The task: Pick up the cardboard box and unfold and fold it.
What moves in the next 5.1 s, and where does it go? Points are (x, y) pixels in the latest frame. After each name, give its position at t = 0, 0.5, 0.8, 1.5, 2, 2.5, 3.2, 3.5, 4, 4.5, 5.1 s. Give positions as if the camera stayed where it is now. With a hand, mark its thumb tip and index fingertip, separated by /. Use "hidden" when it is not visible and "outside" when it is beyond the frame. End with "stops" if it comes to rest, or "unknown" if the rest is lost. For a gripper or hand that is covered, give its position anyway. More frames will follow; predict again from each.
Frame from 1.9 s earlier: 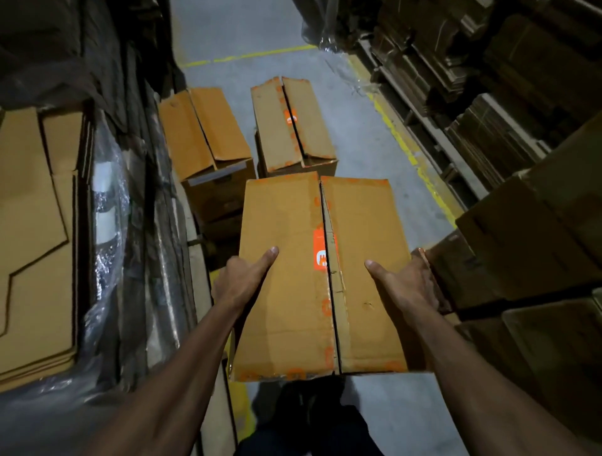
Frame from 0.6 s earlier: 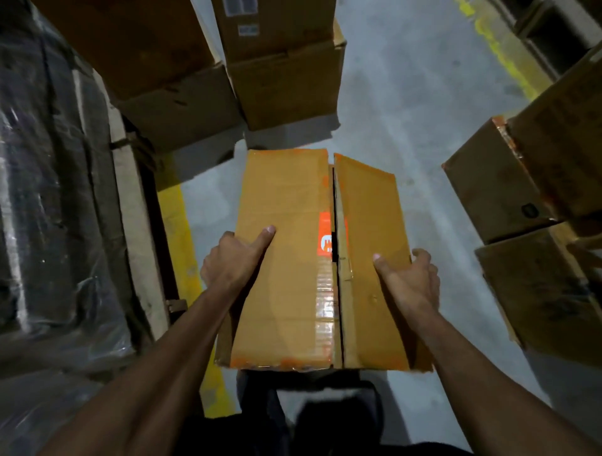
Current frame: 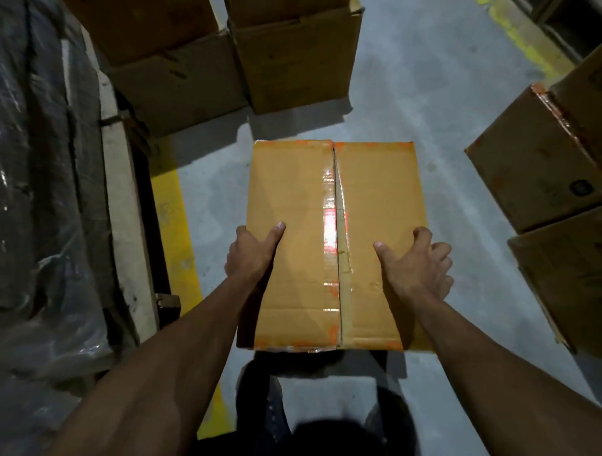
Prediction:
brown cardboard box with orange tape and a torn flap: (335, 246) (338, 250) (340, 250) (343, 338) (357, 350) (366, 287) (381, 424) outside (377, 324) (369, 307) (337, 271)
left hand: (280, 223)/(251, 235) (281, 325)/(261, 282) (284, 355)/(265, 294) (256, 295)/(234, 227) (277, 250)/(239, 192) (207, 372)/(242, 264) (256, 374)/(209, 230) (253, 282)/(208, 172) (262, 242)/(231, 226) (246, 237)/(234, 262) (269, 227)/(240, 235)
right hand: (378, 240)/(420, 232) (384, 338)/(417, 298) (386, 360)/(415, 298) (445, 323)/(498, 273) (469, 265)/(503, 228) (499, 350)/(487, 279) (593, 436)/outside outside (515, 319)/(556, 274) (501, 324)/(509, 300) (388, 282)/(421, 251)

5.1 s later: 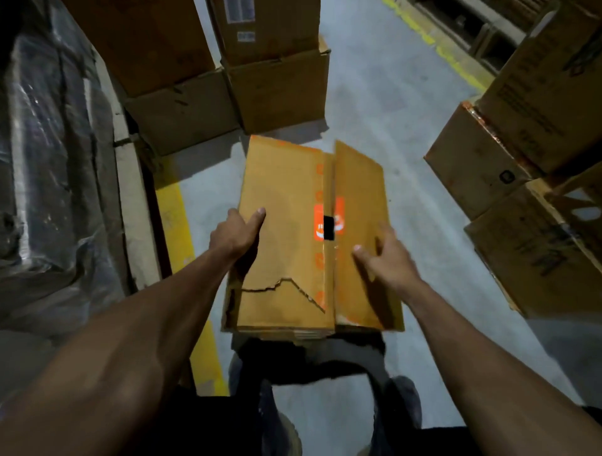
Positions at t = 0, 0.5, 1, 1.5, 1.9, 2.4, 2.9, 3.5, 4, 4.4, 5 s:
brown cardboard box with orange tape and a torn flap: (315, 240) (296, 252) (299, 251) (292, 250) (290, 252) (296, 253) (307, 246) (324, 248) (318, 248) (320, 247) (325, 248)
left hand: (260, 208)/(237, 219) (235, 239)/(213, 245) (315, 262)/(310, 251) (260, 242)/(239, 240) (230, 265)/(212, 253) (233, 259)/(225, 260) (239, 249)/(234, 254) (247, 241)/(242, 242) (240, 243)/(234, 243) (250, 240)/(240, 237) (323, 242)/(293, 258)
right hand: (352, 242)/(378, 221) (319, 266)/(334, 239) (323, 272)/(339, 242) (323, 274)/(339, 241) (321, 272)/(337, 241) (287, 255)/(287, 222) (364, 224)/(367, 189) (455, 242)/(472, 224) (398, 234)/(400, 251) (397, 241)/(404, 257) (403, 270)/(404, 268)

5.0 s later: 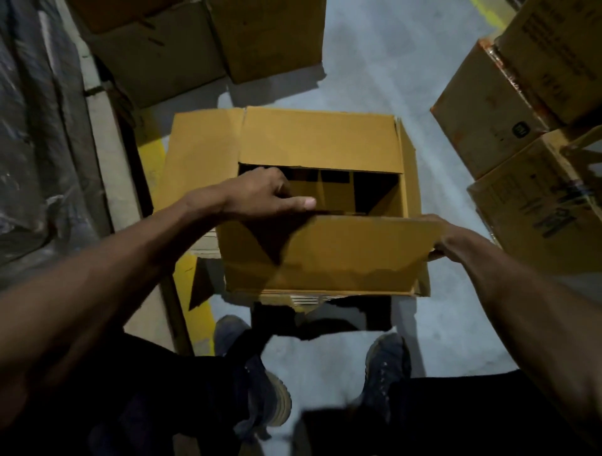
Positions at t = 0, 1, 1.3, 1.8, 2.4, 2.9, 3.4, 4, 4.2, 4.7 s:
brown cardboard box with orange tape and a torn flap: (318, 207) (315, 212) (317, 222) (320, 232) (316, 206) (317, 194) (316, 210) (316, 207) (317, 208) (320, 204)
left hand: (314, 199)/(282, 217) (311, 301)/(314, 290) (322, 318)/(309, 296) (313, 177)/(311, 190) (313, 86)/(317, 92) (321, 111)/(319, 90) (320, 126)/(314, 110) (240, 201)/(222, 183) (237, 217)/(225, 219) (226, 213)/(215, 224)
right hand: (401, 230)/(403, 228) (395, 248)/(401, 225) (395, 241)/(410, 230) (396, 202)/(416, 193) (389, 199)/(402, 190) (388, 198)/(401, 188) (387, 198)/(400, 189) (390, 207)/(404, 206) (389, 221)/(407, 218) (412, 210)/(422, 205)

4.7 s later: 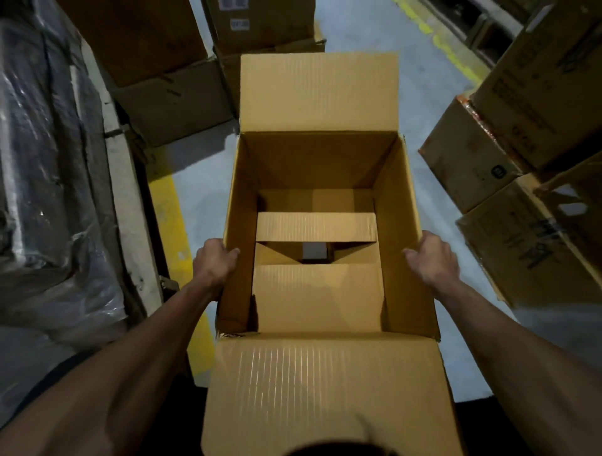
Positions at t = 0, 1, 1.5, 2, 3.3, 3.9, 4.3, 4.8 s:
brown cardboard box with orange tape and a torn flap: (322, 240) (335, 226) (328, 219) (316, 222) (361, 212) (406, 245) (434, 271) (400, 246)
left hand: (235, 248)/(226, 258) (370, 303)/(362, 270) (376, 310)/(361, 303) (374, 323)/(346, 325) (252, 191)/(210, 146) (289, 295)/(308, 244) (442, 353)/(390, 267) (386, 311)/(369, 281)
right hand: (405, 246)/(414, 241) (465, 234)/(460, 232) (469, 222)/(470, 225) (461, 225)/(460, 228) (486, 217)/(495, 210) (489, 209)/(493, 206) (502, 210)/(518, 196) (450, 200)/(481, 169)

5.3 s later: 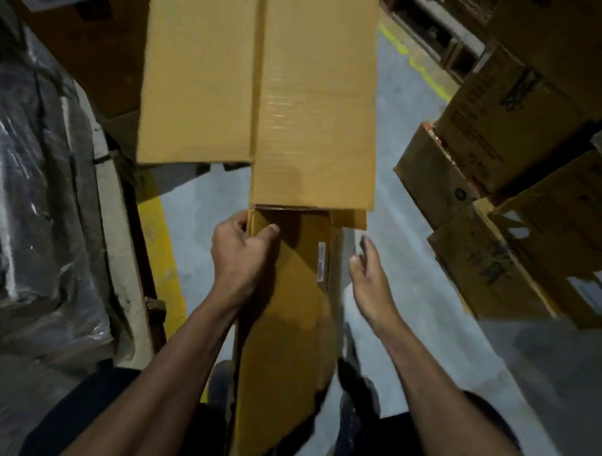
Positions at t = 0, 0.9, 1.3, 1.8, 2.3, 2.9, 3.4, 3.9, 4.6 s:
brown cardboard box with orange tape and a torn flap: (287, 202) hidden hidden hidden outside hidden hidden hidden hidden

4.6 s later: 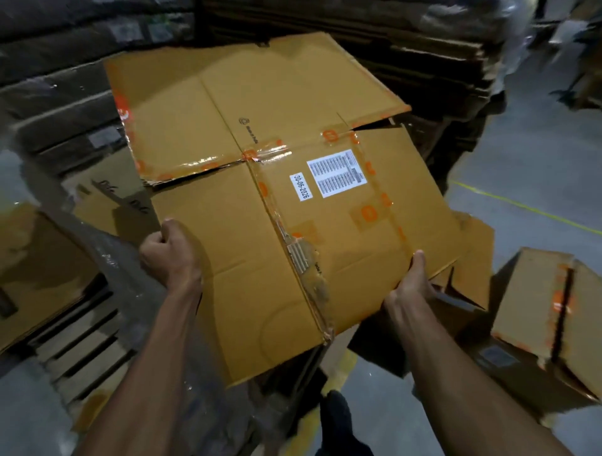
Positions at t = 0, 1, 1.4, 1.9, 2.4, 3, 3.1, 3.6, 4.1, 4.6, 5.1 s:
brown cardboard box with orange tape and a torn flap: (282, 193) (255, 175) (248, 175) (248, 170) (269, 199) hidden hidden hidden hidden hidden hidden
pale tan cardboard box with orange tape: (546, 324) (546, 324) (546, 324) (546, 324) (546, 324) (552, 322) (551, 319) (513, 326) (494, 339) (511, 343) (518, 402)
left hand: (167, 221)/(176, 242) (216, 237)/(191, 237) (220, 243)/(185, 246) (274, 237)/(259, 229) (406, 283)/(396, 276) (592, 333)/(562, 324) (597, 326)/(566, 317) (550, 298)/(526, 293) (527, 306)/(495, 298) (548, 307)/(512, 299) (577, 380)/(521, 363)
right hand: (414, 246)/(408, 263) (322, 213)/(323, 198) (310, 209)/(327, 197) (343, 217)/(348, 211) (471, 318)/(482, 324) outside outside outside (573, 330)/(600, 352) (598, 340)/outside outside

